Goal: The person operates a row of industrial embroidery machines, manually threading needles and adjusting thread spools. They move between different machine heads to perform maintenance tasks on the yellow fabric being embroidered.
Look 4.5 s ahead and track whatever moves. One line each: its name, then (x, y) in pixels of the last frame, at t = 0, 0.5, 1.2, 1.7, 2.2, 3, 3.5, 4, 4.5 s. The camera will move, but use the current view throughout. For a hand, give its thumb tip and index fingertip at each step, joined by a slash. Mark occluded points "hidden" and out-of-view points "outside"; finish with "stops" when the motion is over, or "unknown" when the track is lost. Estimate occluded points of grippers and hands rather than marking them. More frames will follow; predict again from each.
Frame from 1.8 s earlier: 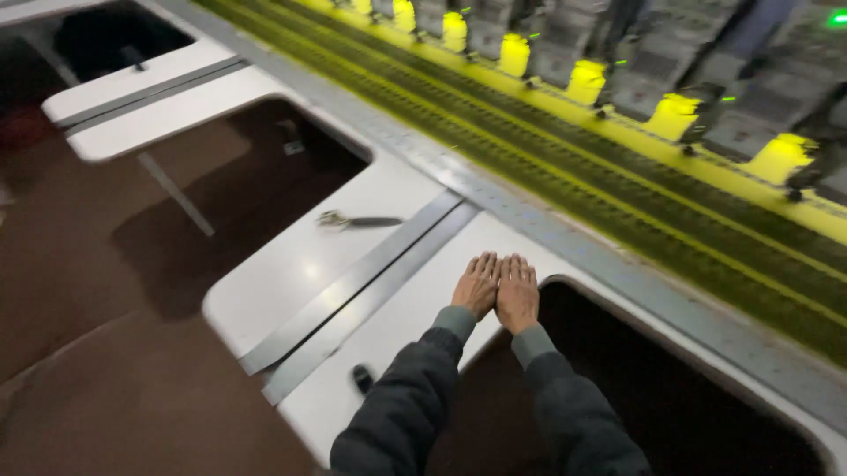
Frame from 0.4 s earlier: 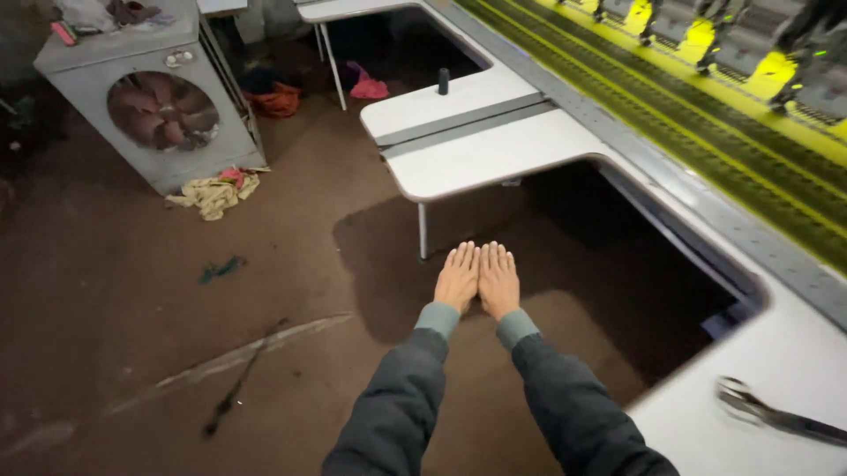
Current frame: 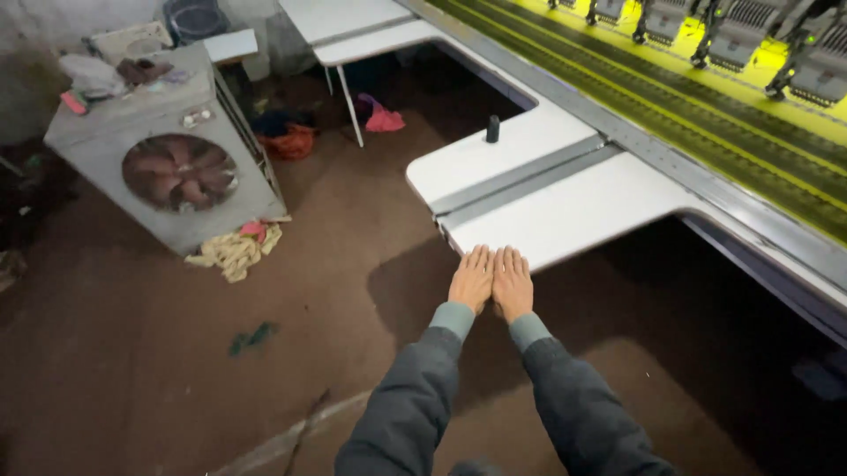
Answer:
left hand: (491, 276)/(495, 253) (451, 247)/(456, 227) (444, 171)/(456, 156) (496, 135)/(509, 125) (543, 113)/(555, 107) (580, 114)/(593, 106) (595, 123)/(607, 114) (616, 116)/(618, 112) (621, 118)/(621, 113)
right hand: (496, 273)/(498, 249) (453, 256)/(459, 227) (441, 167)/(456, 148) (497, 129)/(509, 119) (539, 122)/(557, 107) (581, 118)/(596, 107) (600, 122)/(611, 112) (606, 123)/(606, 127) (605, 124)/(605, 125)

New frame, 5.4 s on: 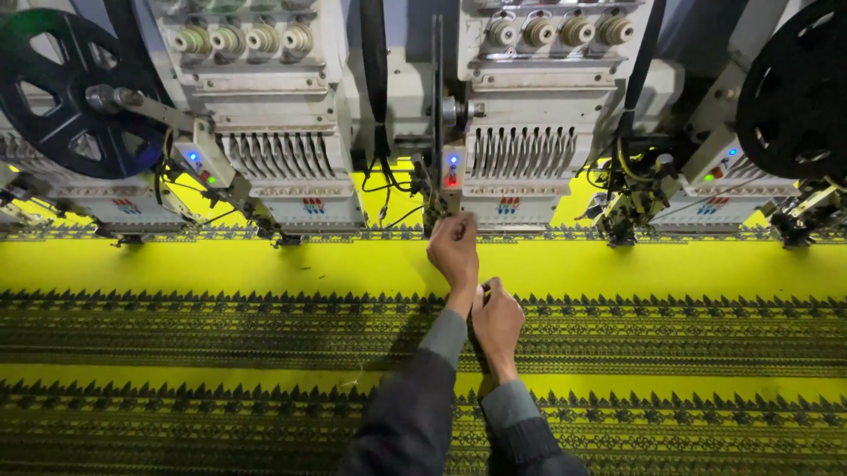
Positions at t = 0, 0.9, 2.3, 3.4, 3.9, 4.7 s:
thin embroidery thread: (468, 222) (473, 259) (478, 236) (467, 241) (470, 228) (475, 235)
left hand: (471, 217)/(472, 221) (468, 250)/(469, 254) (455, 248)/(462, 245) (469, 245)/(468, 243) (459, 226)/(469, 235) (467, 237)/(471, 239)
right hand: (483, 290)/(483, 294) (492, 269)/(490, 266) (489, 243)/(490, 231) (475, 255)/(473, 237) (483, 227)/(484, 222) (485, 223)/(488, 223)

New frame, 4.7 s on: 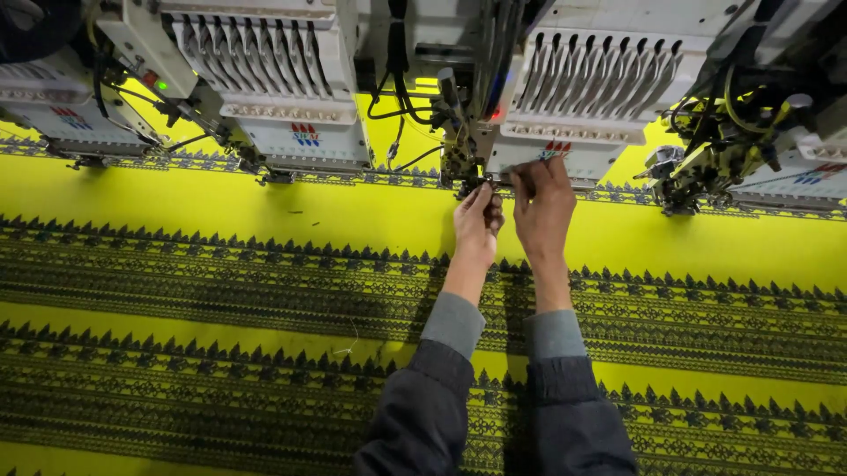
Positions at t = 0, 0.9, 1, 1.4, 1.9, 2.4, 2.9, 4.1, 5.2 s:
thin embroidery thread: (499, 186) (505, 237) (499, 232) (501, 225) (499, 213) (499, 216) (495, 211) (503, 235) (495, 222)
left hand: (488, 187)/(493, 190) (515, 272)/(517, 278) (494, 230)/(495, 231) (498, 235)/(500, 241) (482, 204)/(492, 187) (478, 210)/(494, 194) (480, 215)/(493, 193) (474, 222)/(489, 228) (492, 208)/(489, 218)
right hand: (515, 173)/(518, 173) (507, 208)/(494, 197) (522, 217)/(501, 225) (502, 205)/(499, 195) (515, 209)/(504, 190) (517, 210)/(505, 190) (502, 205)/(501, 179) (509, 218)/(502, 212) (504, 219)/(505, 226)

